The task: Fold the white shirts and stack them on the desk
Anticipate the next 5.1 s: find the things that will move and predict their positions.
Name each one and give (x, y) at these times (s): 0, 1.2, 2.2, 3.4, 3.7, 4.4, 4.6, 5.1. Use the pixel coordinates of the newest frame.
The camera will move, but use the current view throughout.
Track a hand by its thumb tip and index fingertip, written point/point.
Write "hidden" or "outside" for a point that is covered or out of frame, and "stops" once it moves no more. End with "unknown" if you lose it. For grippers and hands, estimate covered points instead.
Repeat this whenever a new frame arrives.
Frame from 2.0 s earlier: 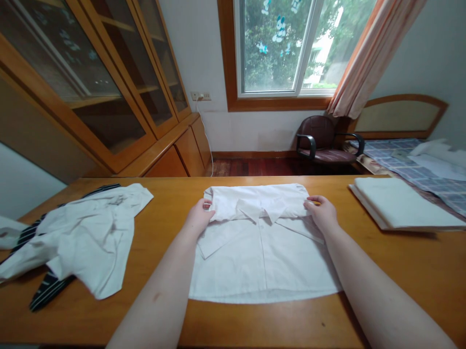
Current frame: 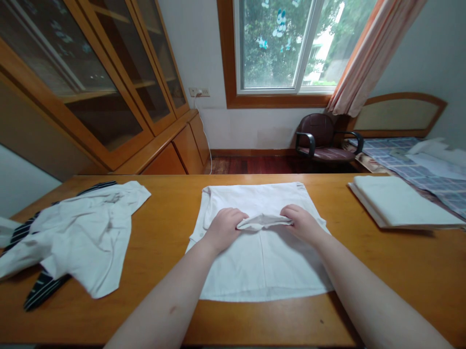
left hand: (247, 227)/(250, 222) (210, 202)/(208, 197) (195, 203)/(196, 194) (222, 212)/(221, 202) (223, 207)/(218, 198) (213, 202)/(211, 198) (210, 206)/(207, 201) (208, 202)/(200, 196)
right hand: (285, 223)/(281, 222) (304, 200)/(306, 204) (301, 206)/(304, 209) (304, 203)/(308, 204) (288, 209)/(292, 196) (288, 210)/(291, 198) (289, 210)/(292, 198) (293, 203)/(299, 193)

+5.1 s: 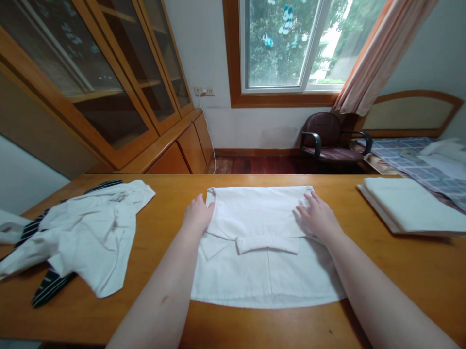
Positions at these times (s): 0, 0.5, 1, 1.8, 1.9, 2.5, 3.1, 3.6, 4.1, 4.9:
left hand: (212, 202)/(204, 196) (217, 190)/(214, 185) (224, 188)/(219, 179) (241, 197)/(231, 186) (238, 196)/(228, 186) (231, 193)/(226, 185) (263, 238)/(259, 217) (248, 231)/(246, 214) (244, 228)/(242, 213) (210, 203)/(206, 196)
right hand: (300, 205)/(306, 195) (302, 189)/(304, 195) (301, 185)/(306, 181) (275, 198)/(281, 186) (280, 198)/(285, 186) (290, 190)/(291, 184) (273, 243)/(271, 219) (281, 232)/(283, 212) (325, 208)/(327, 215) (317, 205)/(320, 199)

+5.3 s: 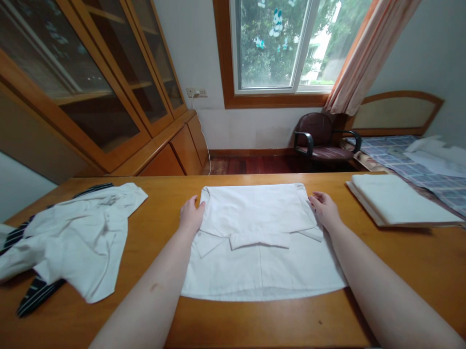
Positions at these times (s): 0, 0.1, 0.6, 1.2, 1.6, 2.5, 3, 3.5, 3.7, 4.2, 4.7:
white collared shirt: (259, 238) (259, 239) (259, 240) (259, 214) (260, 227) (258, 210) (257, 211) stops
left hand: (202, 202)/(196, 196) (200, 198)/(195, 194) (212, 190)/(207, 187) (200, 176)/(199, 174) (191, 228)/(188, 228) (252, 248)/(259, 235) (263, 264)/(268, 240) (250, 239)/(259, 234) (247, 237)/(253, 237) (243, 235)/(244, 237) (201, 207)/(196, 205)
right hand: (309, 196)/(311, 193) (309, 194)/(310, 192) (295, 189)/(300, 190) (309, 171)/(316, 172) (326, 223)/(325, 220) (282, 230)/(277, 219) (285, 228)/(274, 226) (287, 234)/(277, 235) (297, 232)/(285, 236) (327, 216)/(326, 220) (306, 223)/(314, 232)

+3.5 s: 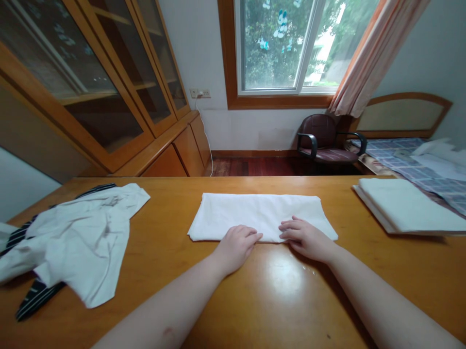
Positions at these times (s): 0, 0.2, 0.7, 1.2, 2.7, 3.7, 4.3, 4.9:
white collared shirt: (262, 216) (262, 217) (260, 219) (261, 218) (261, 216) (260, 220) (262, 228) (263, 228)
left hand: (254, 244)/(263, 239) (251, 242)/(257, 242) (247, 240)/(247, 242) (204, 209)/(198, 207) (206, 219)/(202, 212) (202, 217)/(201, 209) (202, 206)/(202, 208) (219, 209)/(216, 199)
right hand: (293, 240)/(282, 241) (303, 239)/(291, 242) (334, 222)/(333, 226) (312, 229)/(321, 239) (312, 225)/(314, 219) (317, 218)/(320, 222) (319, 209)/(317, 205) (309, 210)/(311, 197)

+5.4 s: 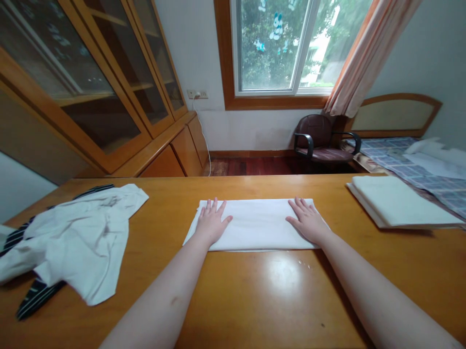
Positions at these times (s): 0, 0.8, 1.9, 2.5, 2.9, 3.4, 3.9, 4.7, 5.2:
left hand: (230, 216)/(223, 201) (225, 209)/(212, 197) (237, 211)/(229, 198) (221, 209)/(212, 197) (221, 208)/(212, 196) (289, 230)/(283, 212) (215, 223)/(215, 210) (202, 221)/(198, 216) (218, 221)/(211, 212)
right hand: (287, 217)/(290, 201) (291, 206)/(300, 194) (273, 212)/(280, 197) (264, 226)/(263, 206) (287, 213)/(289, 200) unknown

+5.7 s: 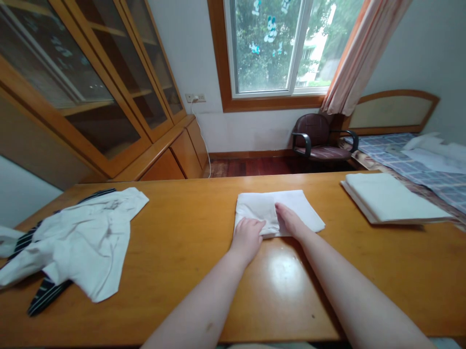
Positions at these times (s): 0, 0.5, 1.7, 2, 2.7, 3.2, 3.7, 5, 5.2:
left hand: (258, 235)/(266, 222) (260, 240)/(258, 220) (266, 235)/(266, 231) (266, 234)/(267, 234) (236, 198)/(237, 193) (238, 197)/(237, 194) (254, 206)/(256, 198) (264, 232)/(265, 209) (257, 238)/(252, 208)
right hand: (275, 207)/(270, 201) (271, 209)/(277, 193) (262, 192)/(270, 197) (264, 191)/(266, 196) (263, 191)/(266, 197) (263, 193)/(263, 198) (265, 193)/(267, 197) (258, 242)/(258, 205) (259, 244)/(258, 205)

